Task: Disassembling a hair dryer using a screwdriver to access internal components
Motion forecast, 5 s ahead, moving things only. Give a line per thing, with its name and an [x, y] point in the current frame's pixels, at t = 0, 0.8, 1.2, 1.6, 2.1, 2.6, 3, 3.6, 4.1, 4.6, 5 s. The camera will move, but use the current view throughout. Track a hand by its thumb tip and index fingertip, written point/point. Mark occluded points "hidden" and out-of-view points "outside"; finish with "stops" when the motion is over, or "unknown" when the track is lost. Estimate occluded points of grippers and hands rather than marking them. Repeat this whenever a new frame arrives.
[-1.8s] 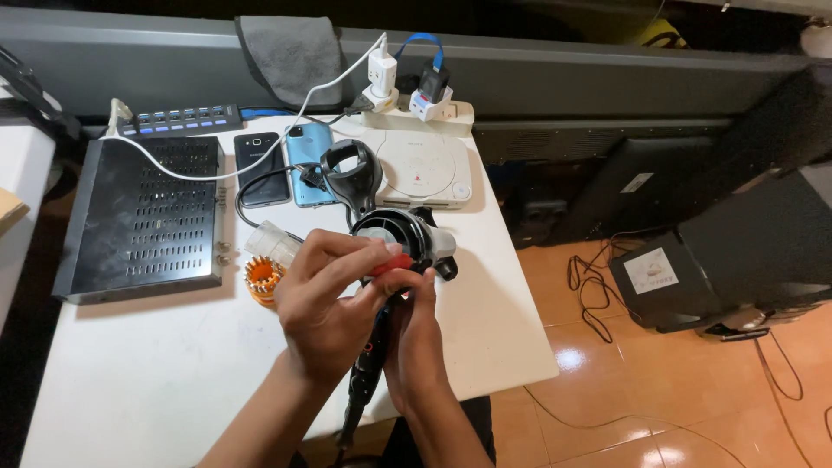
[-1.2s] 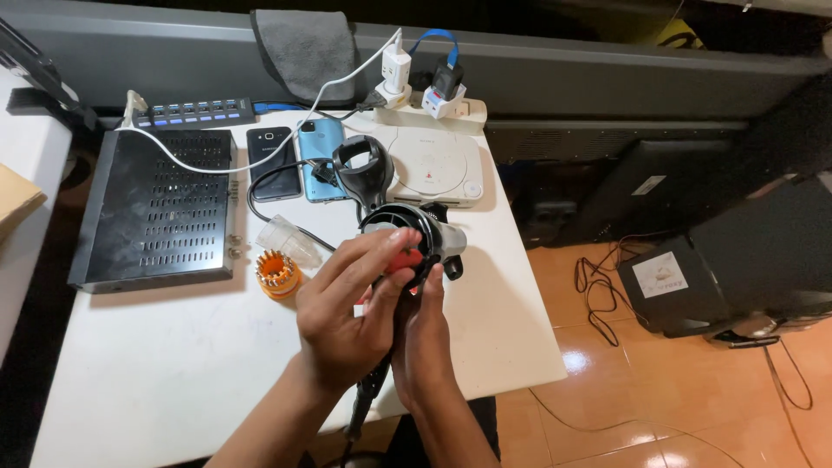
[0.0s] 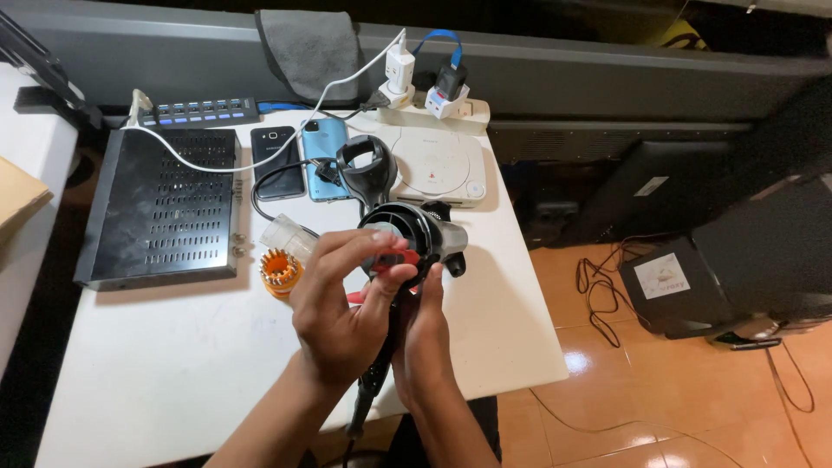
red-handled screwdriver: [399, 257] [406, 260] [398, 264] [390, 266] [381, 252] [359, 246] hidden hidden hidden hidden hidden
fan motor and heating element assembly: [397, 230] [398, 231] [396, 231] [396, 232] [397, 232] [395, 235] [400, 224] [396, 247] stops
left hand: [402, 257]/[380, 243] [420, 262]/[402, 236] [410, 260]/[396, 237] [426, 267]/[395, 246] [407, 258]/[371, 239] [365, 245]/[350, 231] [417, 271]/[411, 249] [389, 292]/[409, 207] [374, 290]/[405, 213] [385, 295]/[415, 217] [384, 295]/[415, 220]
right hand: [439, 267]/[371, 261] [441, 268]/[382, 253] [441, 267]/[375, 270] [437, 266]/[376, 261] [439, 266]/[379, 250] [444, 262]/[370, 283] [441, 266]/[390, 257] [443, 264]/[379, 270] [442, 261]/[376, 272] [440, 263]/[377, 265] [439, 262]/[371, 276]

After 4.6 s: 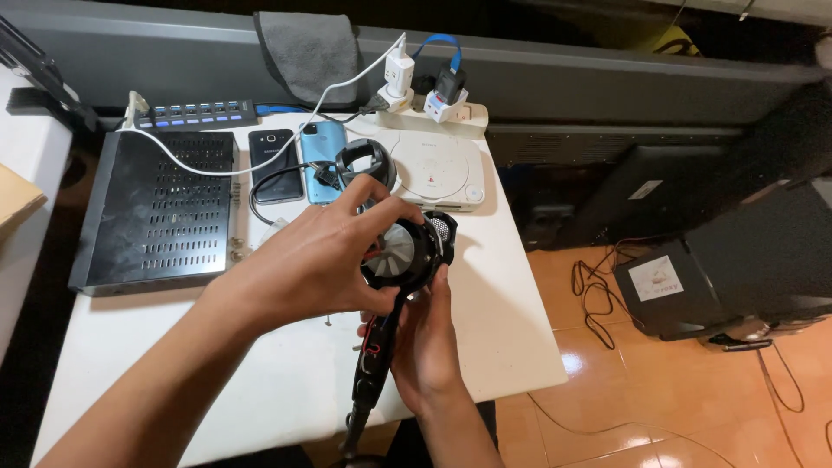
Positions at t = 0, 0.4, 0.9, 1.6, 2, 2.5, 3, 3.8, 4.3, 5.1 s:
red-handled screwdriver: hidden hidden [357, 248] [288, 285] [225, 302] [187, 331] [171, 353] [246, 294] [287, 313] [294, 306]
black hair dryer body with handle and cord: [393, 306] [393, 307] [393, 304] [391, 299] [381, 296] [369, 289] [360, 281] [368, 221] stops
fan motor and heating element assembly: [397, 252] [397, 253] [390, 251] [347, 270] [299, 277] [259, 298] [234, 315] [309, 273] [351, 281] [354, 272]
black conical heater sleeve: hidden hidden hidden [404, 253] [377, 253] [350, 244] [322, 253] [402, 248] [410, 245] [421, 234]
left hand: [391, 301]/[420, 223] [390, 301]/[421, 225] [387, 308]/[416, 221] [351, 324]/[356, 236] [295, 322]/[275, 244] [264, 341]/[221, 276] [248, 357]/[189, 302] [311, 314]/[287, 248] [342, 325]/[337, 264] [351, 318]/[343, 259]
right hand: [444, 268]/[380, 269] [442, 267]/[374, 281] [445, 264]/[381, 270] [443, 260]/[389, 241] [434, 264]/[376, 255] [403, 268]/[360, 286] [379, 279]/[379, 279] [419, 322]/[432, 299] [359, 308]/[374, 282] [371, 289]/[389, 274]

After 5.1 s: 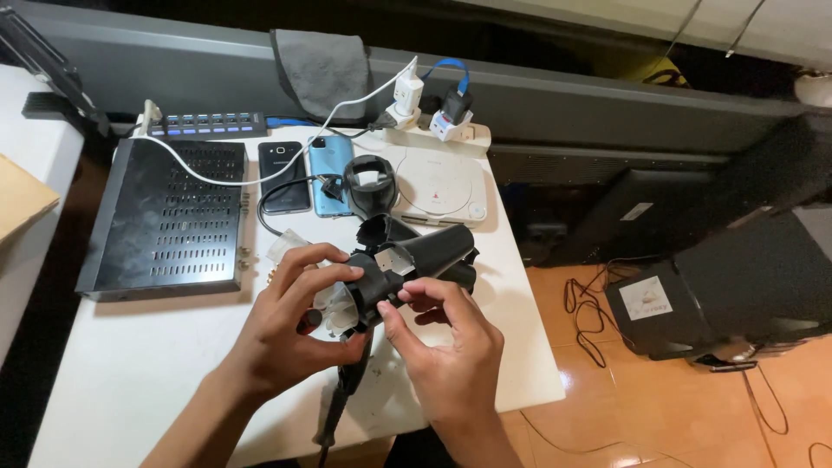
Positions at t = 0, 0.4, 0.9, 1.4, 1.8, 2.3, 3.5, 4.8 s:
red-handled screwdriver: [309, 320] [314, 320] [314, 303] [295, 303] [288, 305] [284, 303] [280, 303] [276, 298]
fan motor and heating element assembly: [368, 287] [372, 285] [372, 285] [352, 280] [342, 281] [337, 284] [333, 287] [328, 277]
black conical heater sleeve: [434, 252] [440, 258] [444, 256] [429, 254] [426, 253] [436, 270] [495, 278] [517, 321]
left hand: [362, 333]/[359, 275] [363, 335]/[364, 275] [367, 316]/[366, 257] [353, 315]/[341, 243] [343, 317]/[328, 250] [334, 322]/[334, 249] [328, 328]/[330, 255] [324, 321]/[319, 246]
right hand: [386, 305]/[405, 291] [387, 312]/[395, 305] [387, 302]/[390, 291] [404, 341]/[406, 335] [382, 342]/[377, 333] [437, 298]/[457, 226] [497, 309]/[517, 261] [561, 344]/[543, 329]

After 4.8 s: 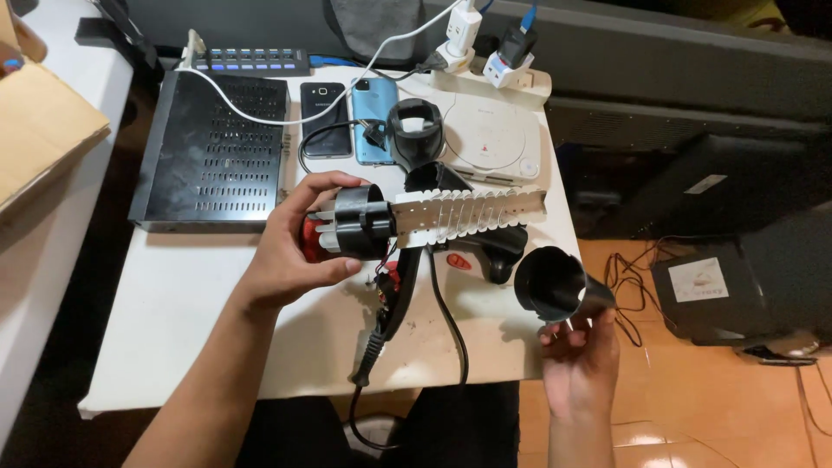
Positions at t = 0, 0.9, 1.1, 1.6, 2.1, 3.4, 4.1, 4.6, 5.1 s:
red-handled screwdriver: [312, 239] [304, 230] [305, 233] [309, 234] [307, 247] [315, 253] [321, 249] [330, 253] [336, 261]
fan motor and heating element assembly: [367, 222] [360, 207] [361, 211] [363, 212] [367, 232] [385, 249] [389, 248] [414, 241] [410, 229]
black conical heater sleeve: [563, 287] [530, 286] [545, 337] [552, 307] [490, 304] [505, 294] stops
left hand: [360, 268]/[358, 188] [363, 251]/[347, 180] [361, 256]/[348, 178] [362, 255]/[350, 180] [361, 274]/[362, 198] [365, 287]/[363, 228] [376, 288]/[363, 227] [390, 284]/[383, 209] [389, 302]/[385, 214]
right hand: [610, 316]/[590, 299] [553, 326]/[542, 359] [568, 335]/[541, 314] [583, 335]/[608, 328] [519, 291]/[536, 280] [560, 317]/[577, 286] [565, 311]/[591, 279] [418, 270]/[443, 221] [408, 267]/[432, 220]

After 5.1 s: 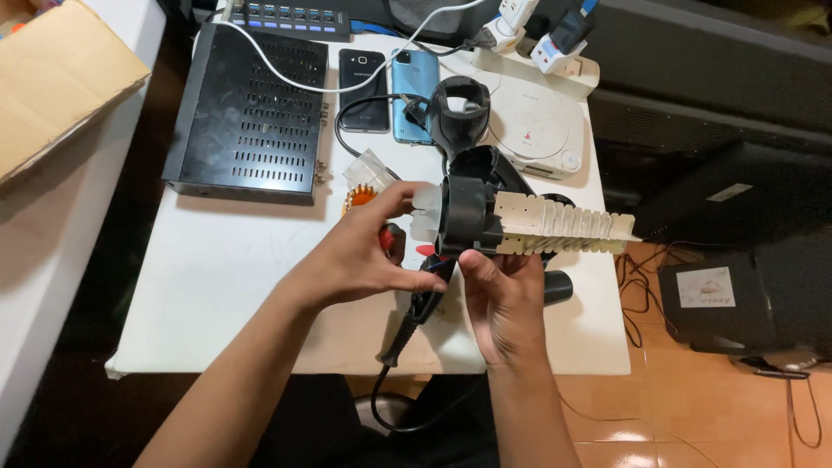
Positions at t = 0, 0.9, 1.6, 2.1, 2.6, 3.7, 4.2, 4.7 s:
red-handled screwdriver: [390, 242] [389, 274] [393, 281] [391, 281] [378, 204] [385, 212] hidden hidden
fan motor and heating element assembly: [468, 216] [455, 217] [464, 214] [465, 212] [437, 198] [445, 213] stops
left hand: [443, 289]/[443, 197] [425, 287]/[418, 274] [431, 285]/[425, 279] [426, 285]/[420, 275] [430, 248]/[429, 162] [436, 264]/[451, 175] [413, 238]/[452, 192] [419, 244]/[446, 179]
right hand: [461, 255]/[486, 207] [441, 251]/[480, 203] [455, 244]/[484, 205] [453, 247]/[488, 203] [436, 226]/[487, 172] [519, 251]/[536, 213] [564, 278]/[587, 248] [564, 277]/[593, 259]

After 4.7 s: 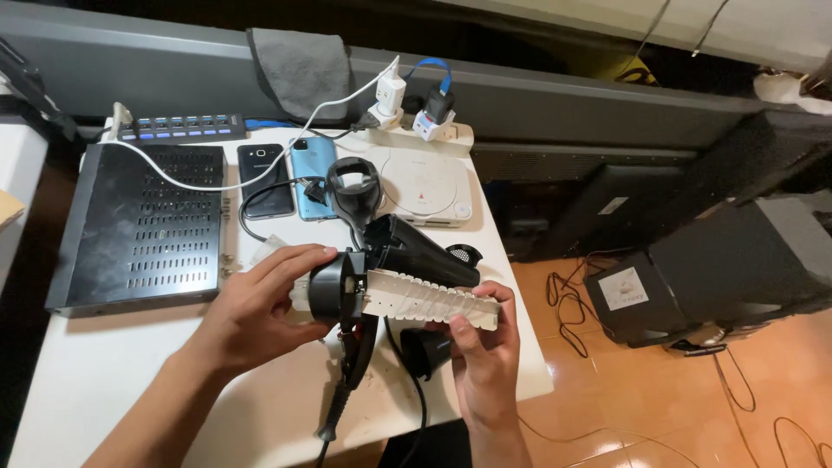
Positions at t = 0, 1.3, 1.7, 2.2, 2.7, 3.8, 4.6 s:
red-handled screwdriver: hidden [291, 296] [282, 305] [264, 297] [262, 300] hidden [181, 343]
fan motor and heating element assembly: [342, 287] [335, 270] [327, 279] [326, 291] [335, 295] [376, 276] [379, 274]
left hand: [325, 315]/[333, 254] [334, 314]/[314, 250] [335, 306]/[312, 263] [313, 305]/[298, 306] [326, 315]/[306, 303] [257, 344]/[278, 306] [256, 364]/[280, 344]
right hand: [452, 318]/[476, 296] [429, 273]/[436, 241] [438, 298]/[449, 258] [473, 321]/[467, 309] [475, 285]/[476, 272] [386, 301]/[386, 269] [391, 299]/[402, 268]

